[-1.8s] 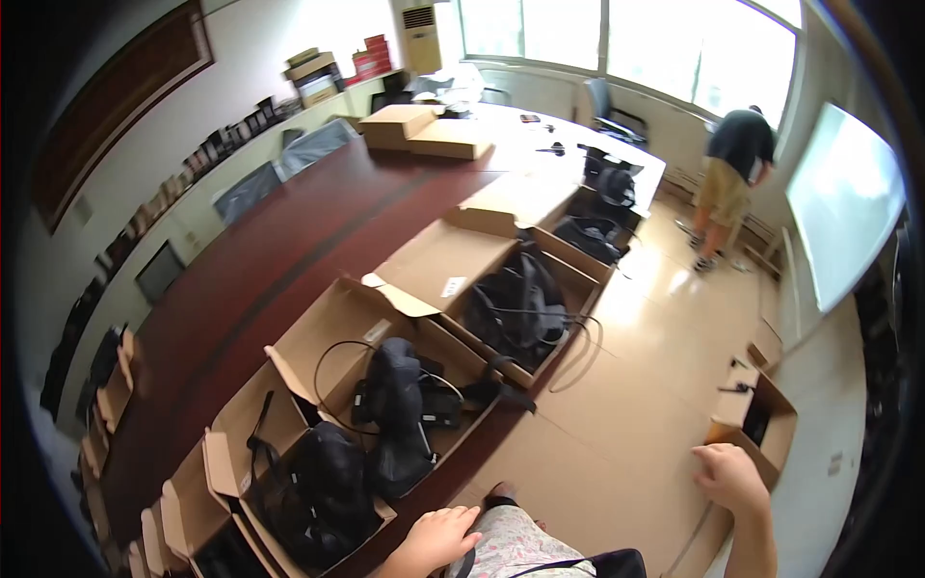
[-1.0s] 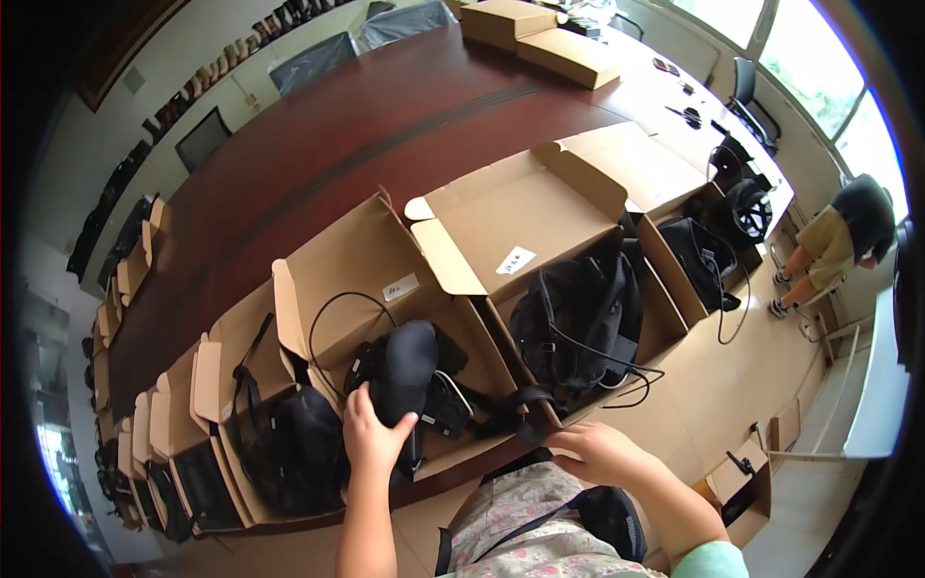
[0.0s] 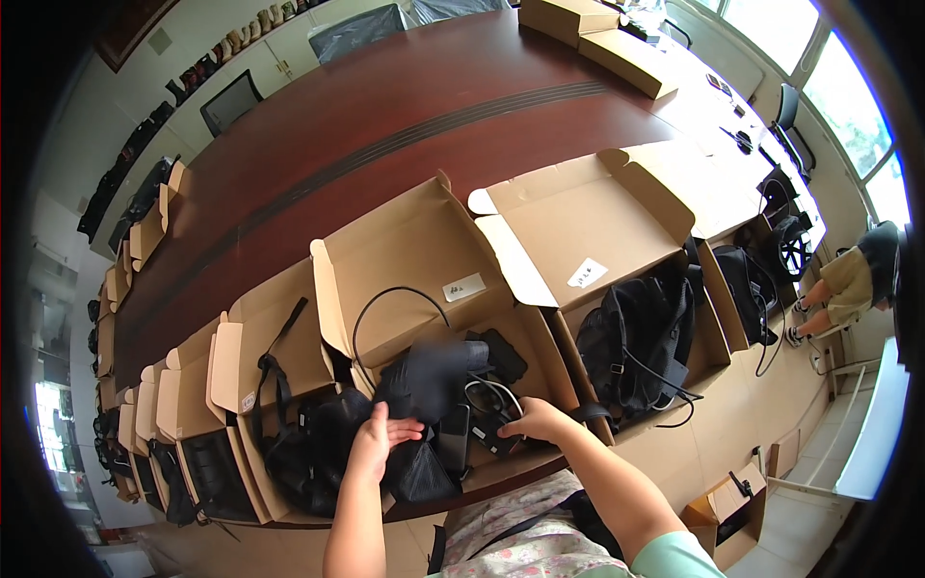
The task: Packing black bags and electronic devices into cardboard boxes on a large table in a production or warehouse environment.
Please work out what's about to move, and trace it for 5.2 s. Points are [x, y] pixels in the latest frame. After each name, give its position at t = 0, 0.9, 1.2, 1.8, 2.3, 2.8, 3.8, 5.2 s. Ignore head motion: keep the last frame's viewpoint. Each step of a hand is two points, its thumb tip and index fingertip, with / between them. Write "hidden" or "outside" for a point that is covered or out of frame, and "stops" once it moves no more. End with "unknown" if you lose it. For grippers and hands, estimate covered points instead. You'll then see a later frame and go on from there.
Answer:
black cap with mounted camera: [429, 379] [446, 357] [438, 362] [448, 365] [399, 328] [409, 309] stops
small black pouch bag with strap: [418, 468] [426, 464] [424, 463] [433, 468] [416, 472] [419, 468] [440, 456] [415, 453]
black electronic box with red label: [493, 425] [492, 427] [487, 425] [484, 421] [447, 406] [453, 417] [474, 407] [471, 432]
dark gray power bank with white cable: [454, 436] hidden hidden hidden [410, 428] [408, 428] [423, 418] [399, 428]
black connecting cable: [384, 292] [383, 290] [381, 292] [387, 287] [488, 353] [472, 335] [468, 329] [478, 364]
left hand: [381, 400]/[411, 426] [412, 412]/[414, 424] [413, 408]/[418, 413] [456, 436]/[440, 416] [401, 440]/[400, 403] [403, 453]/[397, 404] [431, 427]/[418, 390] [422, 445]/[387, 413]
right hand: [501, 435]/[511, 419] [494, 420]/[497, 411] [502, 405]/[489, 408] [506, 408]/[486, 407] [471, 391]/[449, 394] [472, 411]/[444, 397] [499, 394]/[452, 388] [487, 407]/[454, 421]

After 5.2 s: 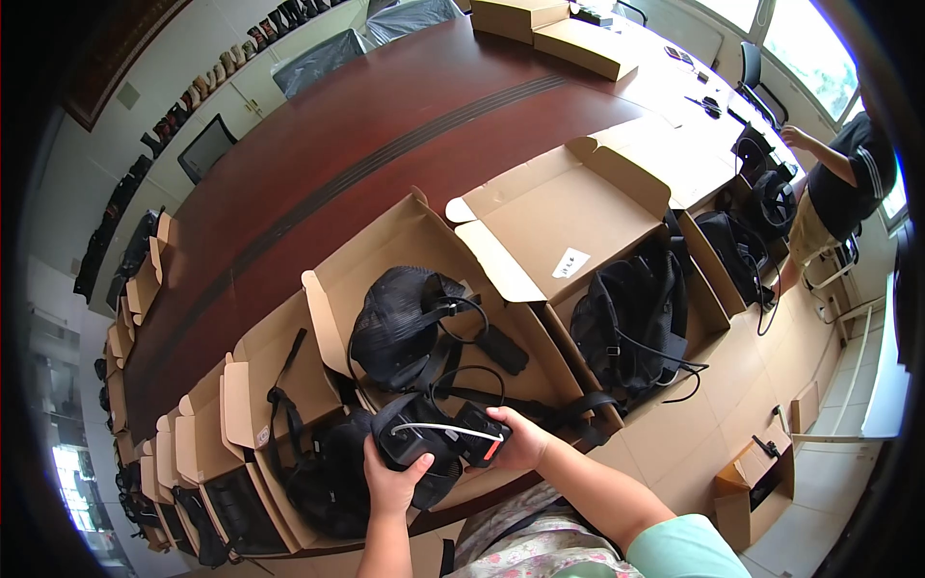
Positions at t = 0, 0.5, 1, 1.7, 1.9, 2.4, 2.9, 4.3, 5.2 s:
small black pouch bag with strap: [425, 462] [420, 462] [432, 451] [461, 438] [463, 439] [458, 440] [455, 439] [453, 443] [460, 439]
black electronic box with red label: [478, 435] [470, 435] [487, 427] [497, 419] [496, 424] [501, 435] [509, 448] [496, 472] [496, 473]
dark gray power bank with white cable: [406, 441] [399, 440] [410, 448] [447, 457] [456, 461] [468, 466] [472, 481] hidden hidden
black connecting cable: [477, 368] [478, 374] [482, 356] [481, 347] [482, 348] [481, 348] [484, 366] [508, 373] [526, 388]
left hand: [431, 454]/[393, 428] [424, 456]/[386, 430] [442, 461]/[400, 433] [463, 465]/[428, 439] [474, 476]/[443, 446] [417, 434]/[436, 434] [458, 454]/[451, 454] [436, 457]/[441, 461] [448, 499]/[457, 488]
right hand: [490, 408]/[460, 427] [484, 404]/[448, 425] [495, 402]/[473, 411] [504, 403]/[482, 399] [502, 416]/[485, 404] [502, 439]/[489, 420] [512, 460]/[492, 434] [476, 490]/[496, 454] [473, 488]/[506, 459]

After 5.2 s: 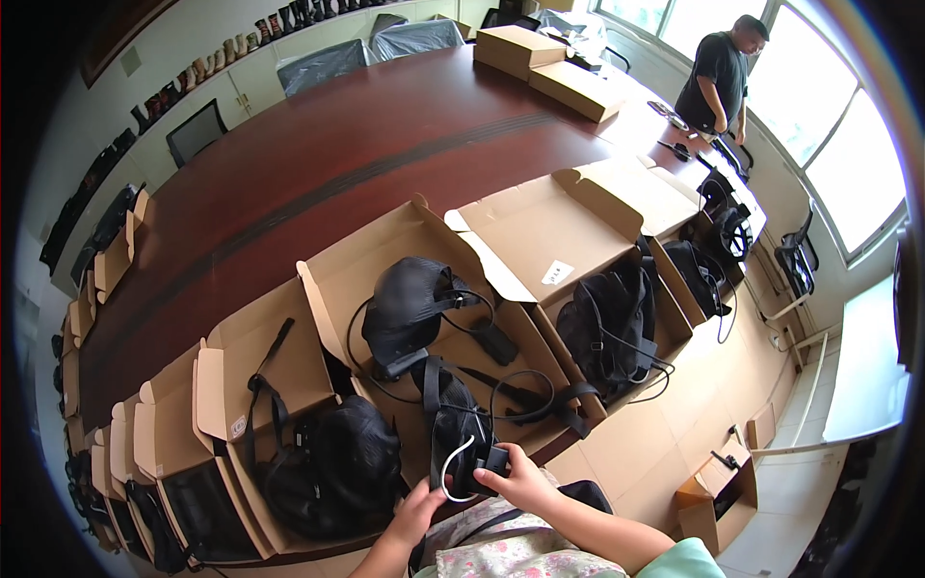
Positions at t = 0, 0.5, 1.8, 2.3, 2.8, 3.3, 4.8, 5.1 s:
small black pouch bag with strap: [455, 429] [450, 435] [454, 425] [462, 426] [458, 434] [450, 424] [463, 437] [475, 438]
black connecting cable: [526, 373] [528, 368] [506, 347] [506, 347] [506, 347] [506, 347] [498, 340] [471, 385]
left hand: [446, 489]/[451, 480] [461, 505]/[451, 496] [487, 480]/[448, 465] [456, 424]/[429, 426] [439, 408]/[447, 433] [440, 426]/[449, 426] [460, 407]/[439, 396] [478, 372]/[468, 378]
right hand: [474, 474]/[499, 449] [463, 487]/[490, 448] [496, 447]/[497, 434] [486, 430]/[492, 426] [460, 407]/[473, 418] [470, 433]/[475, 421] [487, 417]/[486, 407] [487, 417]/[488, 409]

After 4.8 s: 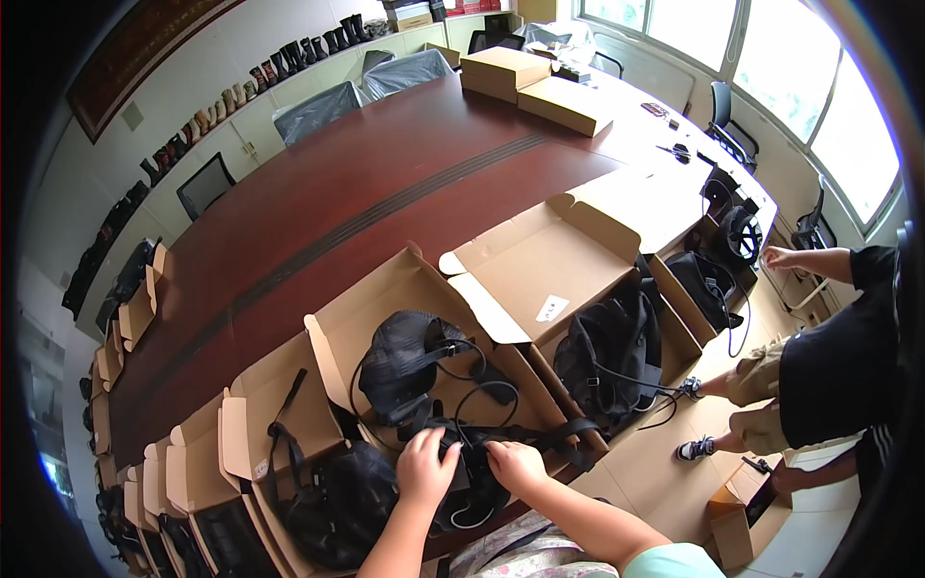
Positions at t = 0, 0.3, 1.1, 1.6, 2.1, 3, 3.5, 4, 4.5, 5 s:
small black pouch bag with strap: [464, 477] [472, 478] [452, 475] [452, 477] [462, 480] [453, 469] [461, 457] [459, 449] [458, 443] [464, 436]
black connecting cable: [490, 384] [462, 431] [403, 502] [409, 489] [401, 468] [374, 431] [396, 419] [425, 439] [436, 433] [445, 427]
left hand: [458, 450]/[438, 440] [469, 419]/[461, 424] [364, 482]/[377, 472] [388, 481]/[401, 480] [393, 467]/[406, 472] [424, 422]/[426, 418] [430, 421]/[429, 411] [470, 481]/[448, 484] [462, 477]/[456, 482] [466, 468]/[461, 476]
right hand: [488, 456]/[487, 446] [487, 456]/[488, 448] [480, 460]/[480, 448] [460, 473]/[464, 464] [446, 452]/[449, 446] [451, 451]/[453, 447] [467, 449]/[467, 443] [489, 467]/[490, 447] [497, 476]/[499, 463] [499, 477]/[509, 458]

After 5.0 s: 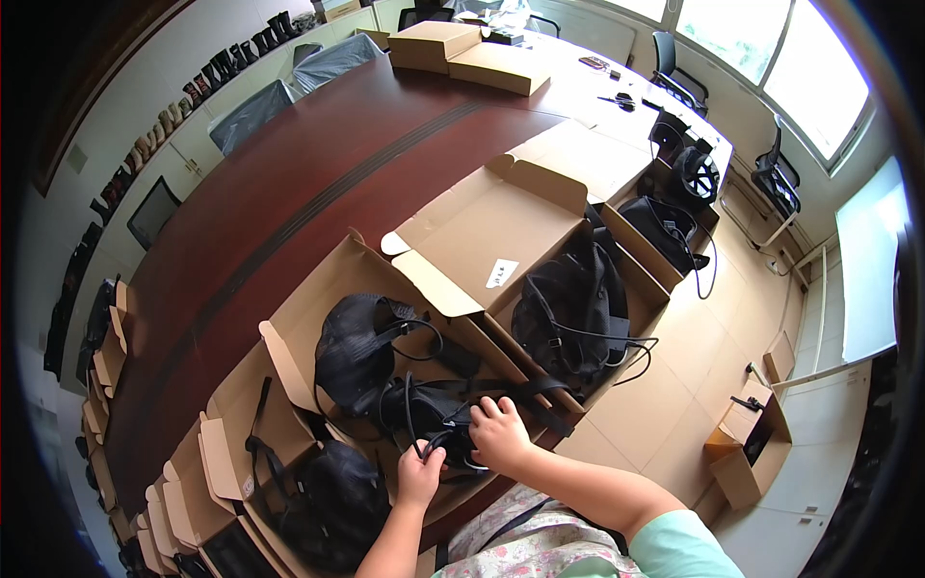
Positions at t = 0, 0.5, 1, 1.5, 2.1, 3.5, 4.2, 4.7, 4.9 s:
small black pouch bag with strap: [434, 418] [437, 413] [438, 414] [437, 416] [441, 416] [445, 432] [450, 426] stops
black connecting cable: [410, 412] [425, 404] [442, 401] [435, 396] [434, 397] [438, 419] [437, 418] [440, 436] [440, 439]
left hand: [441, 450]/[438, 459] [447, 447]/[449, 456] [442, 446]/[446, 456] [440, 445]/[434, 439] [443, 444]/[437, 437] [410, 407]/[409, 400] [410, 403]/[410, 397] [415, 411]/[413, 404] [412, 419]/[409, 412]
right hand: [477, 455]/[483, 433] [471, 430]/[477, 410] [470, 426]/[477, 410] [461, 419]/[460, 404] [485, 428]/[483, 407] [453, 409]/[437, 403] [432, 400]/[434, 396] [436, 410]/[443, 399] [428, 419]/[440, 415]

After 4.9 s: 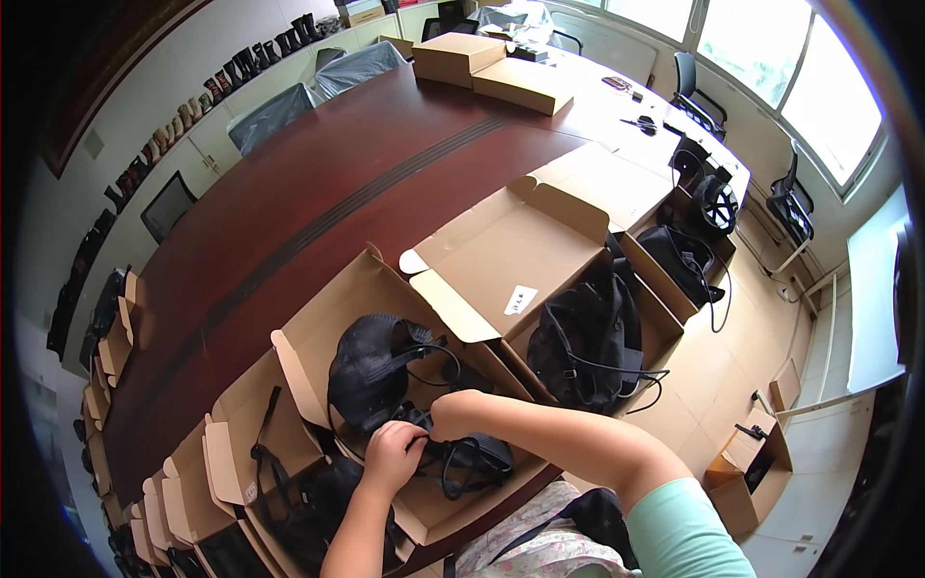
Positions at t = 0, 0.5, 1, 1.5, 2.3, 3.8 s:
black connecting cable: [451, 461] [489, 473] [499, 463] [489, 468] [491, 456] [510, 416]
left hand: [425, 440]/[423, 434] [417, 454]/[415, 450] [430, 472]/[425, 463] [454, 455]/[457, 447] [459, 445]/[461, 436] [453, 441]/[457, 432]
right hand: [441, 441]/[453, 437] [472, 446]/[484, 451] [478, 444]/[477, 453] [507, 455]/[506, 450] [480, 434]/[491, 430] [472, 444]/[491, 426]

